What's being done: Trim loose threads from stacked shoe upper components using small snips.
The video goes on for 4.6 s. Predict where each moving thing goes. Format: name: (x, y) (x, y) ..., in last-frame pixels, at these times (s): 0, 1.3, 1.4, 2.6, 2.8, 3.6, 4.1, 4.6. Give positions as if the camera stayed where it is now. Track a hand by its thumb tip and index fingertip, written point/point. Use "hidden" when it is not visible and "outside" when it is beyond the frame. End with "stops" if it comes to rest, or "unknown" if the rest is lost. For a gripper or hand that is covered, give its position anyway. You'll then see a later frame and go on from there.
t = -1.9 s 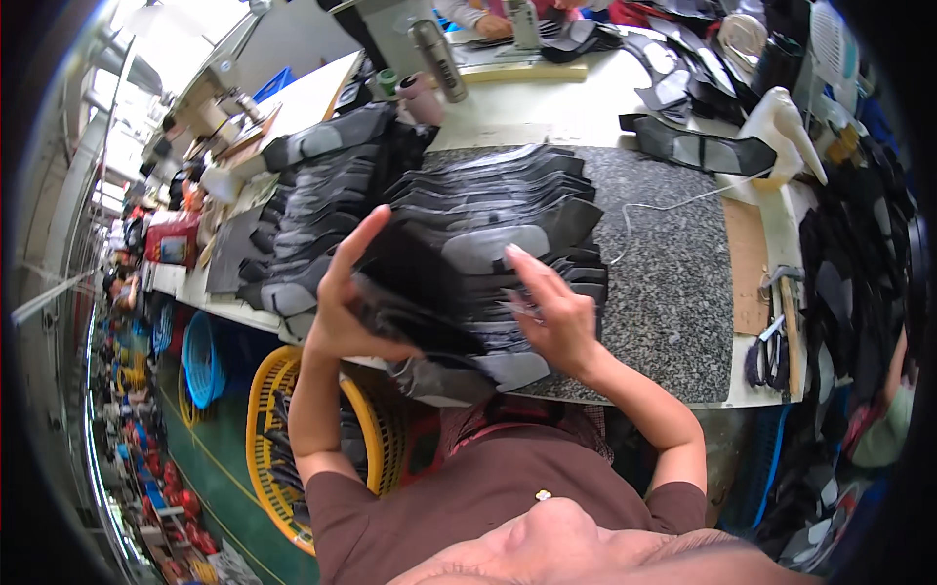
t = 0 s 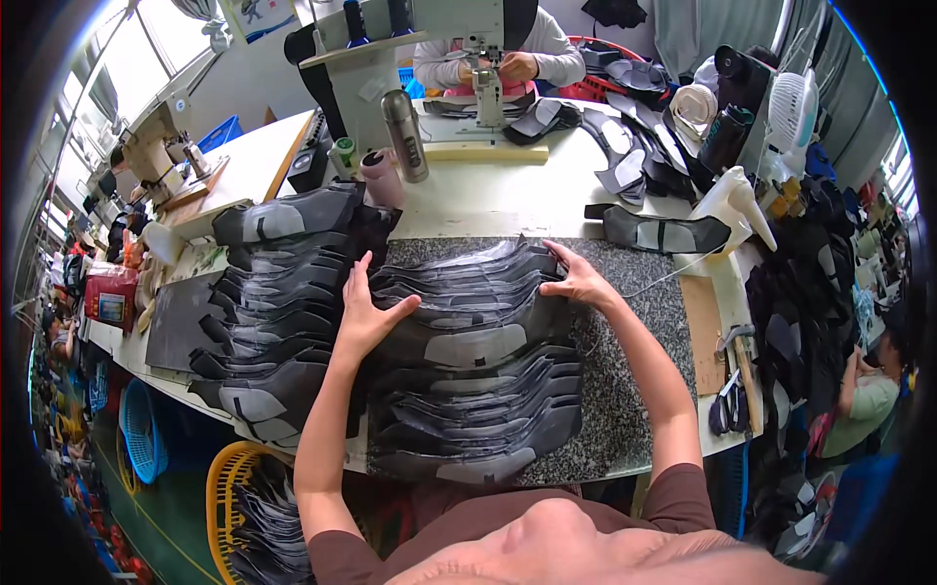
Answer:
small metal thread snips: hidden hidden hidden (528, 392) (515, 378) (555, 358) (568, 340) (578, 344)
thin white tape strip: (666, 276) (733, 326) (737, 337) (597, 347) (590, 345) (629, 317) (654, 310) (649, 305)
left hand: (416, 304)/(364, 253) (489, 435)/(508, 398) (497, 441)/(516, 406) (443, 382)/(446, 383) (433, 356)/(430, 355) (496, 381)/(514, 359) (509, 376)/(538, 346) (509, 381)/(538, 345)
right hand: (534, 293)/(543, 241) (675, 372)/(674, 376) (671, 390)/(669, 394) (502, 387)/(504, 391) (492, 379)/(501, 376) (531, 351)/(545, 351) (555, 337)/(563, 327) (558, 334)/(568, 351)

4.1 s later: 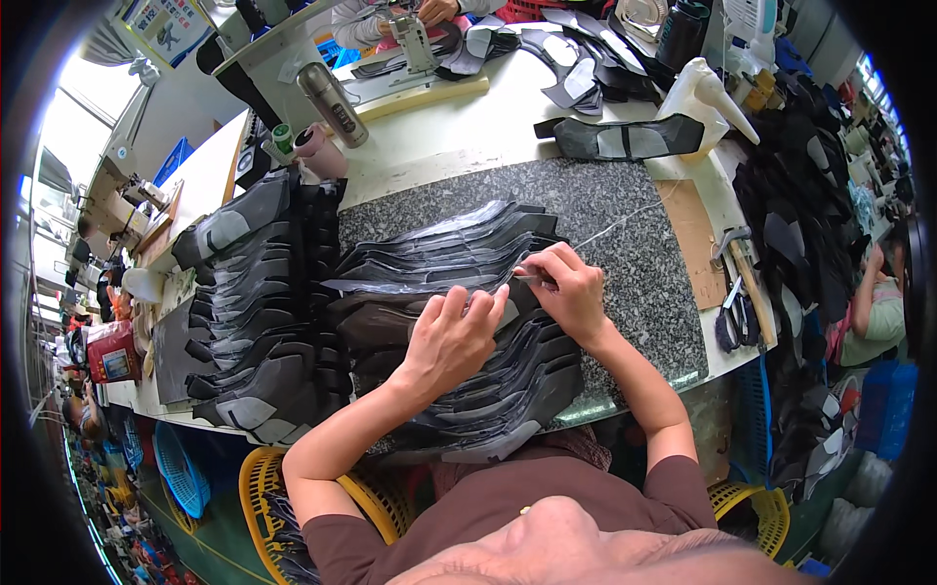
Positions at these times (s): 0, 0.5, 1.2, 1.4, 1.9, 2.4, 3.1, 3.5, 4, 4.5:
small metal thread snips: (536, 275) (549, 276) (538, 311) (535, 322) (524, 353) (527, 302) (528, 289) (534, 278) (524, 294) (542, 275)
thin white tape strip: (608, 228) (603, 221) (637, 216) (659, 225) (606, 257) (604, 240) (618, 232) (629, 226) (617, 230) (617, 224)
left hand: (479, 327)/(501, 289) (481, 331)/(501, 288) (495, 348)/(512, 327) (483, 380)/(497, 353) (415, 341)/(415, 335) (400, 299)/(394, 296) (462, 291)/(463, 277) (480, 286)/(476, 281) (478, 288)/(471, 283) (479, 288)/(480, 281)
right hand: (522, 275)/(528, 262) (524, 271)/(541, 286) (583, 245)/(583, 242) (591, 296)/(591, 296) (494, 350)/(494, 346) (497, 294)/(510, 305) (499, 286)/(516, 287) (514, 275)/(526, 271) (531, 287)/(529, 280) (523, 279)/(537, 273)

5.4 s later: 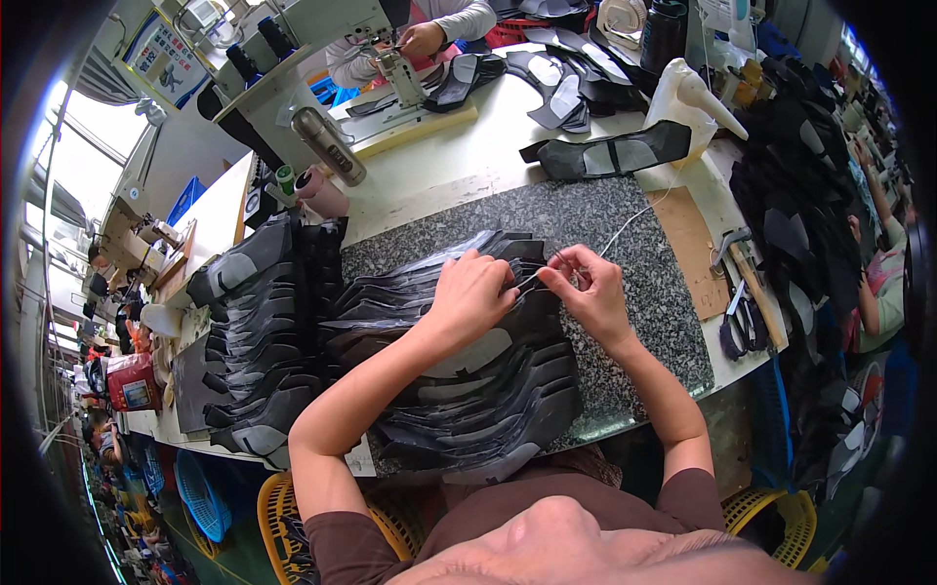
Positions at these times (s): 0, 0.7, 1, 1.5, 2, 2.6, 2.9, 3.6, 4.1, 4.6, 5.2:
small metal thread snips: (571, 275) (541, 289) (539, 286) (544, 328) (536, 344) (505, 292) (499, 286) (516, 263) (525, 266) (534, 268) hidden
thin white tape strip: (622, 228) (617, 231) (615, 228) (565, 218) (591, 260) (584, 227) (594, 231) (597, 213) (563, 227) (589, 223) (585, 216)
left hand: (513, 293)/(502, 288) (533, 269)/(525, 268) (531, 270)/(525, 264) (478, 300)/(477, 301) (398, 345)/(402, 341) (394, 313)/(381, 312) (401, 290)/(409, 280) (466, 321)/(488, 293) (472, 318)/(494, 284) (483, 317)/(487, 285) (518, 303)/(498, 280)
right hand: (546, 261)/(556, 260) (519, 297)/(548, 303) (517, 291)/(551, 302) (516, 303)/(553, 309) (499, 351)/(494, 349) (488, 296)/(505, 292) (482, 292)/(504, 293) (506, 276)/(520, 267) (533, 269)/(558, 290) (512, 270)/(539, 280) (529, 248)/(525, 257)

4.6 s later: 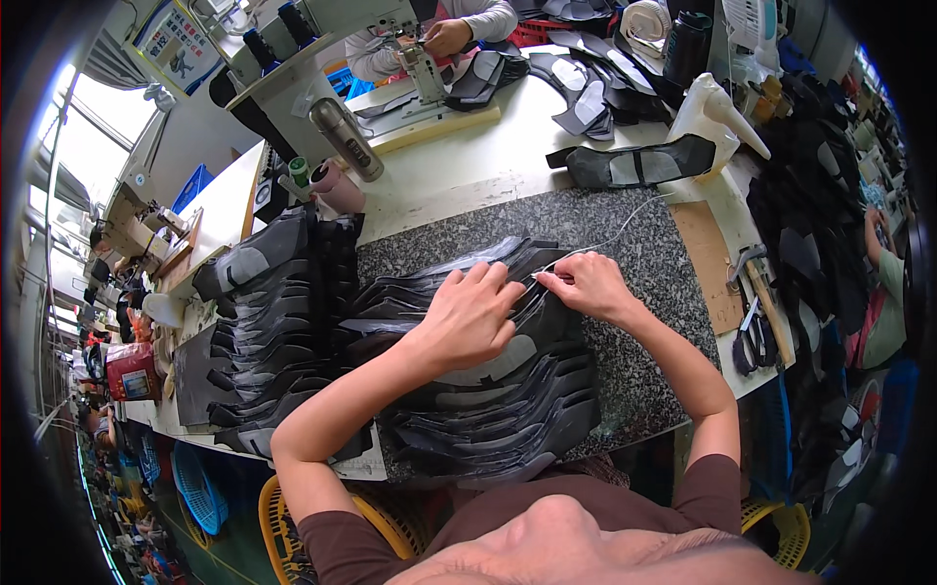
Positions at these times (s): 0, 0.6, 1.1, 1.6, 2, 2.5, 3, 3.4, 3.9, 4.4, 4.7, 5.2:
small metal thread snips: (558, 276) hidden hidden hidden hidden hidden (630, 354) (552, 507) (553, 484) (555, 462) (565, 450) (581, 434)
thin white tape strip: (615, 234) (612, 229) hidden hidden hidden (584, 238) (681, 265) (619, 367) (589, 431) (592, 419) (610, 400) (629, 381)
bundle of black and grey shoe uppers: (471, 350) (474, 343) (224, 477) outside outside hidden hidden hidden hidden hidden hidden hidden
left hand: (508, 326)/(513, 293) (541, 312)/(523, 288) (184, 544)/(157, 501) outside outside (421, 532)/(423, 529) (522, 438)/(526, 411) (500, 511)/(507, 503) (453, 514)/(457, 511) (450, 467)/(447, 466) (437, 458)/(433, 457) (513, 467)/(525, 450)
right hand: (537, 278)/(562, 288) (554, 256)/(548, 265) (562, 272)/(561, 248) (603, 230)/(589, 220) (613, 227)/(595, 227) (603, 231)/(594, 220) (623, 341)/(620, 342) (543, 497)/(530, 499) (505, 511)/(506, 520) (524, 462)/(531, 457) (533, 447)/(545, 441) (553, 438)/(560, 434)

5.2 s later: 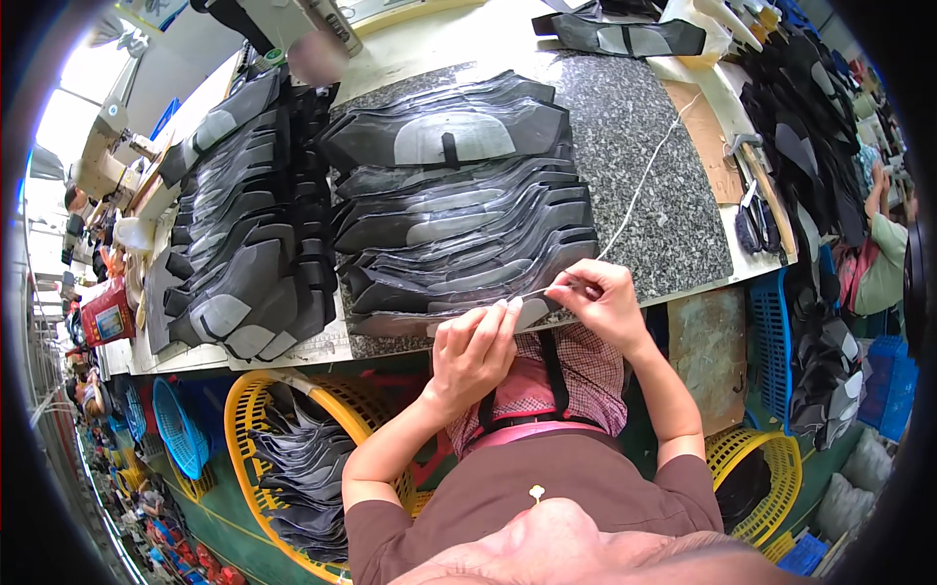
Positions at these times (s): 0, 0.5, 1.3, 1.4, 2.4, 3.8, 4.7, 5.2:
small metal thread snips: (580, 288) (572, 271) (644, 271) (644, 275) hidden hidden (528, 379) (556, 310)
thin white tape strip: (638, 190) (648, 177) (642, 168) (640, 167) (619, 202) (619, 202) (633, 220) (602, 195)
left hand: (500, 332)/(514, 303) (503, 326)/(531, 289) (556, 254)/(551, 240) (555, 251)/(548, 240) (535, 295)/(551, 276) (452, 386)/(450, 378) (464, 384)/(468, 373) (418, 304)/(414, 299)
right hand: (547, 292)/(555, 288) (549, 267)/(559, 259) (594, 257)/(598, 251) (595, 271)/(598, 269) (600, 378)/(611, 367) (617, 324)/(620, 318) (510, 376)/(498, 375) (521, 307)/(531, 301)

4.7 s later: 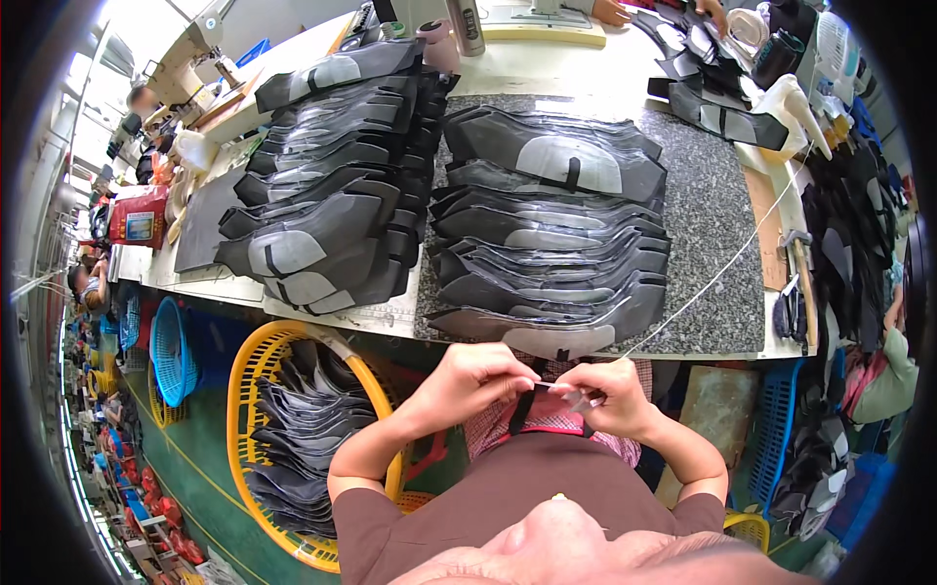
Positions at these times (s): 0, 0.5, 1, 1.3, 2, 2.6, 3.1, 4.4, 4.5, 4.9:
small metal thread snips: (581, 396) (621, 341) (625, 317) (631, 315) (657, 323) (638, 305) (611, 406) (638, 276) (642, 275) (658, 286)
thin white tape strip: (717, 276) (692, 252) (712, 236) (713, 235) (719, 234) (711, 224) (732, 264) (717, 205) (721, 204) (707, 198)
left hand: (527, 387)/(534, 377) (499, 302)/(496, 297) (495, 284)/(486, 284) (589, 326)/(591, 295) (626, 296)/(619, 274) (638, 279)/(628, 275) (537, 396)/(535, 388) (583, 315)/(599, 286) (582, 318)/(598, 284) (592, 307)/(601, 282)
right hand: (564, 391)/(557, 386) (591, 331)/(601, 327) (601, 311)/(613, 309) (607, 312)/(618, 307) (648, 325)/(655, 336) (620, 304)/(638, 318) (622, 392)/(598, 389) (618, 277)/(627, 268) (623, 274)/(631, 264) (638, 275)/(646, 272)

